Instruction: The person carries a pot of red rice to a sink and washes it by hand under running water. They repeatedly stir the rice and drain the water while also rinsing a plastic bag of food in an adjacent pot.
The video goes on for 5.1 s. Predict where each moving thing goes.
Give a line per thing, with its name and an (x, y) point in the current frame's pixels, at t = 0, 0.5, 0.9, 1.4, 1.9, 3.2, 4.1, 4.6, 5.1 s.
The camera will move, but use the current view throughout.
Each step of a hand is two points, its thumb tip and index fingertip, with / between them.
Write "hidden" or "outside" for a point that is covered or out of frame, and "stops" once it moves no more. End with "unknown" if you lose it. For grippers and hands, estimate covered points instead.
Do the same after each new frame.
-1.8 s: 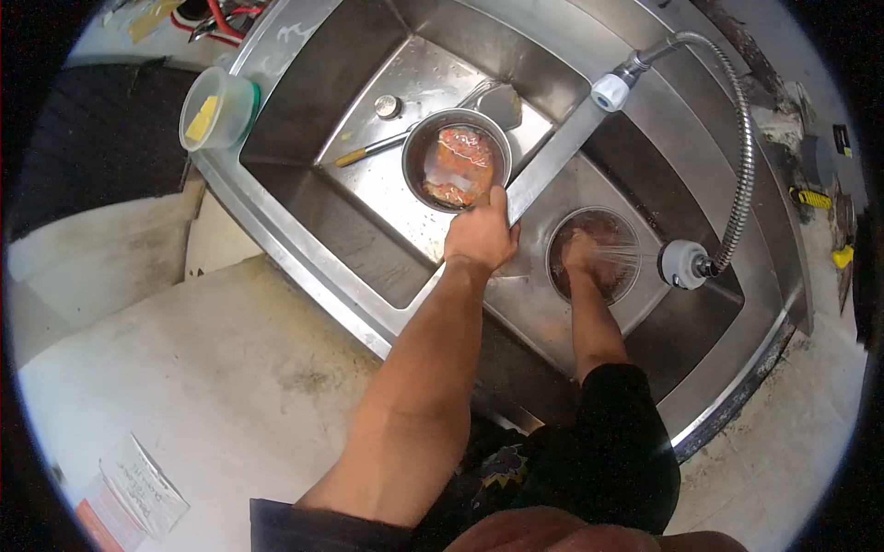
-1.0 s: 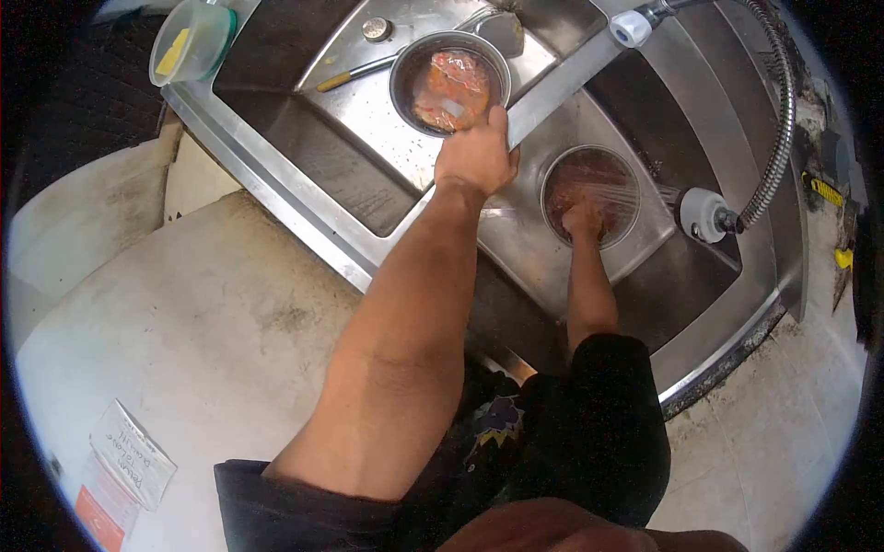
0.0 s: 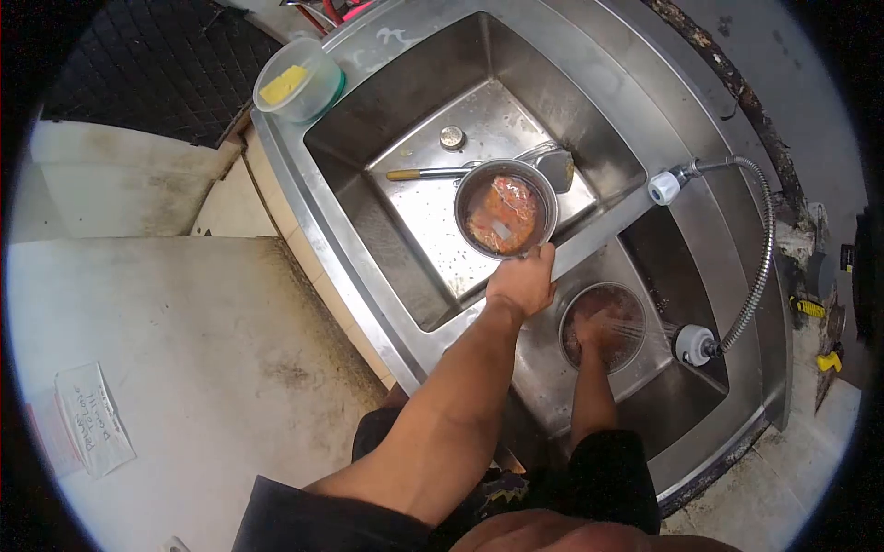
plastic bag of orange food: (503, 214) (503, 214) (503, 214) (503, 214) (510, 202) (493, 195) (415, 24) stops
left hand: (551, 282)/(539, 259) (549, 285)/(539, 262) (548, 287)/(540, 263) (552, 283)/(541, 259) (528, 220)/(521, 214) (484, 164)/(479, 152) (411, 68)/(412, 46) (547, 296)/(565, 241) (540, 283)/(569, 237)
right hand: (580, 316)/(612, 311) (591, 321)/(609, 316) (602, 317)/(613, 316) (569, 333)/(592, 321) (572, 332)/(587, 325) (579, 339)/(586, 342) (577, 330)/(591, 325) (574, 342)/(592, 334) (586, 320)/(595, 325)

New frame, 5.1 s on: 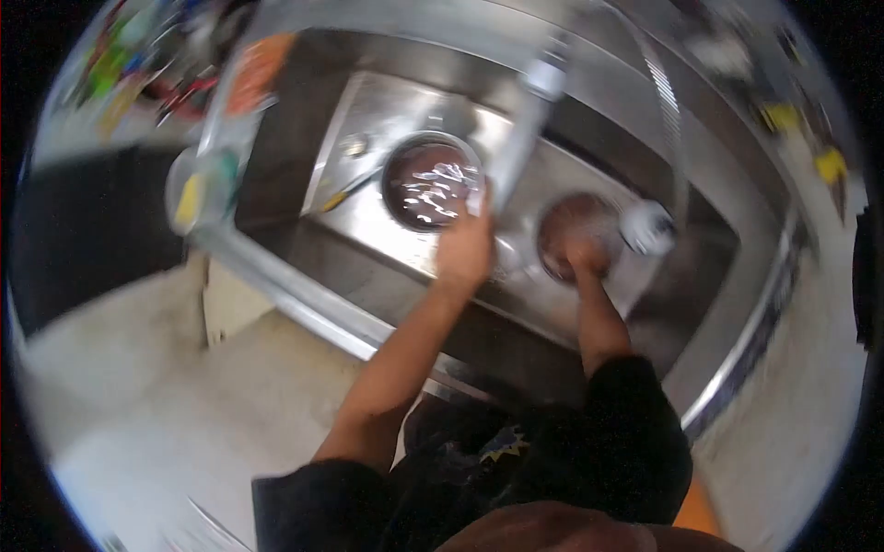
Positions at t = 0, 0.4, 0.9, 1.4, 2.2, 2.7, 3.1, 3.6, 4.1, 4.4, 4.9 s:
left hand: (482, 237)/(483, 181) (494, 234)/(487, 179) (499, 234)/(489, 179) (499, 233)/(490, 179) (578, 253)/(583, 232) (590, 243)/(597, 221) (593, 230)/(601, 207) (586, 240)/(598, 215) (594, 258)/(605, 233) (590, 237)/(598, 220) (595, 246)/(589, 232)
right hand: (565, 237)/(578, 236) (548, 240)/(559, 228) (563, 225)/(581, 206) (555, 229)/(579, 210) (631, 318)/(631, 311) (619, 233)/(622, 232) (604, 229)/(606, 228) (590, 239)/(603, 231) (601, 350)/(601, 347) (605, 387)/(607, 385) (599, 405)/(609, 402)

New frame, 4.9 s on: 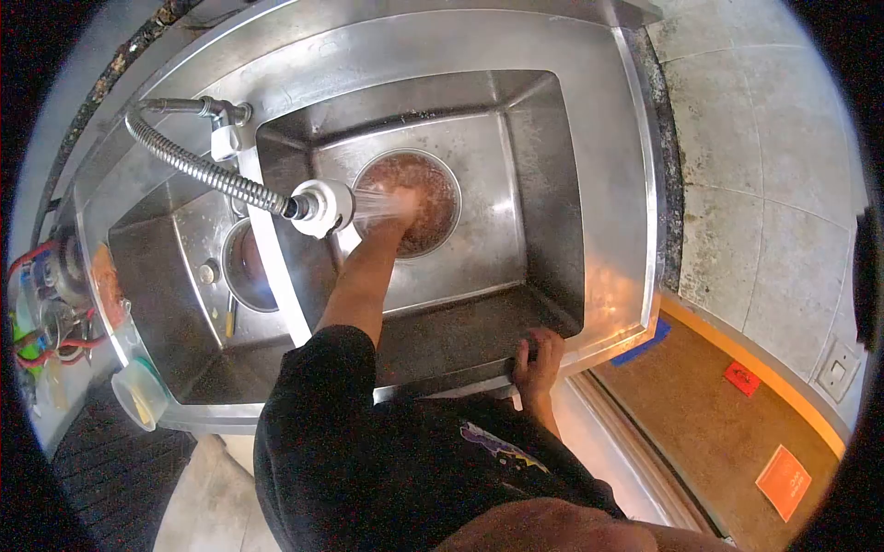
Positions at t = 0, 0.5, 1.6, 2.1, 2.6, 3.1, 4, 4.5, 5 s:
left hand: (428, 196)/(418, 187) (441, 223)/(424, 188) (419, 195)/(404, 193) (439, 219)/(412, 180) (406, 221)/(394, 201) (409, 206)/(398, 191) (404, 183)/(404, 185) (365, 170)/(393, 159) (374, 166)/(397, 158)

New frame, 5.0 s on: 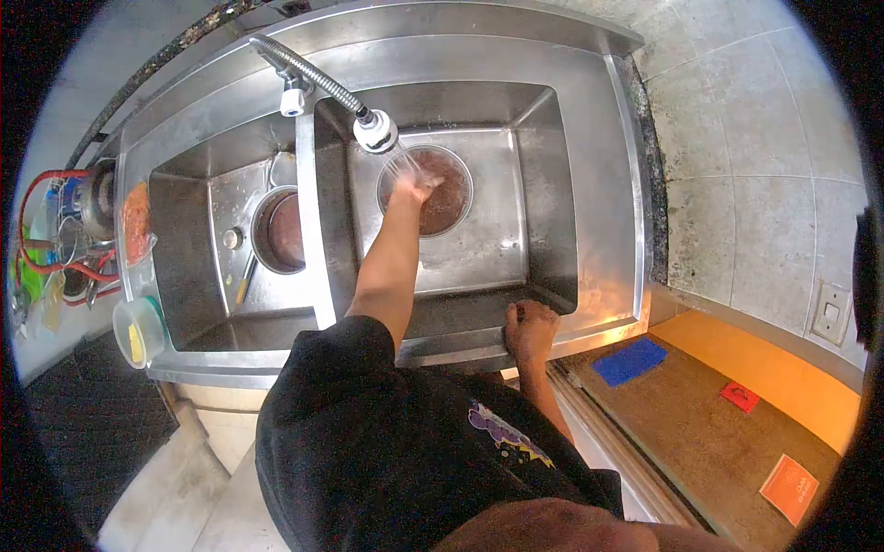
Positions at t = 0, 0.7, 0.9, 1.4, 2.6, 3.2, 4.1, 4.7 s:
left hand: (402, 159)/(421, 157) (394, 159)/(423, 152) (392, 156)/(416, 148) (403, 160)/(405, 159) (444, 191)/(430, 169) (430, 179)/(412, 179) (421, 172)/(418, 165) (399, 160)/(413, 156)

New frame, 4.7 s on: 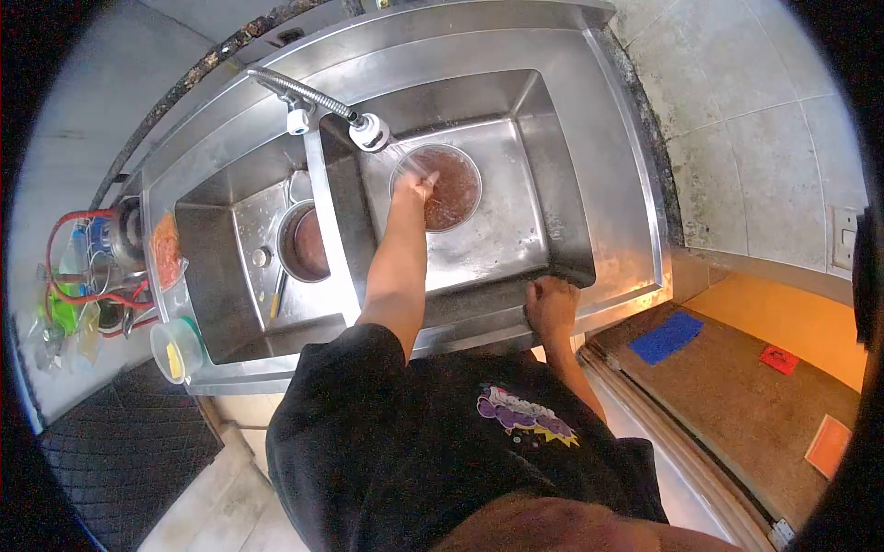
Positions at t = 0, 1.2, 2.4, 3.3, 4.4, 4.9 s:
metal pot of red rice: (437, 188) (437, 188) (437, 188) (450, 211) (634, 245) (631, 238)
left hand: (407, 163)/(420, 158) (325, 138)/(318, 140) (349, 144)/(325, 145) (403, 218)/(403, 217) (583, 241)/(581, 247) (578, 236)/(579, 240)
right hand: (532, 287)/(538, 288) (533, 286)/(538, 288) (478, 186)/(493, 185) (495, 204)/(494, 199) (681, 256)/(677, 255) (683, 243)/(686, 254)

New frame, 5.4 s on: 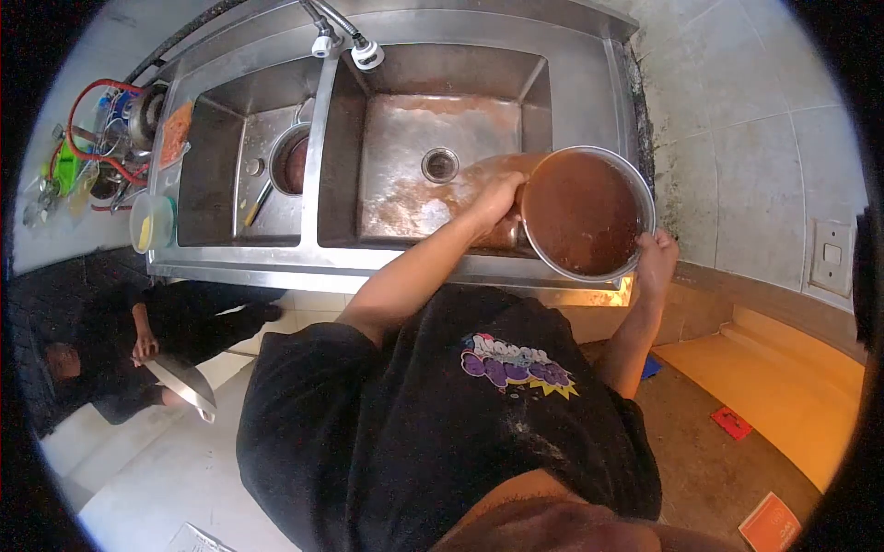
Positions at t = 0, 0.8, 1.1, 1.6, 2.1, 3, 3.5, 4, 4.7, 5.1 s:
metal pot of red rice: (587, 214) (582, 216) (582, 215) (580, 212) (580, 211) (575, 208) (573, 206) stops
left hand: (525, 180)/(531, 194) (490, 174)/(516, 172) (484, 179)/(509, 175) (481, 177)/(502, 174) (488, 176)/(509, 173) (492, 179)/(514, 176) stops
right hand: (642, 238)/(639, 240) (638, 237)/(636, 245) (638, 236)/(638, 246) (638, 231)/(634, 236) (639, 229)/(637, 238) (633, 220)/(629, 223) stops

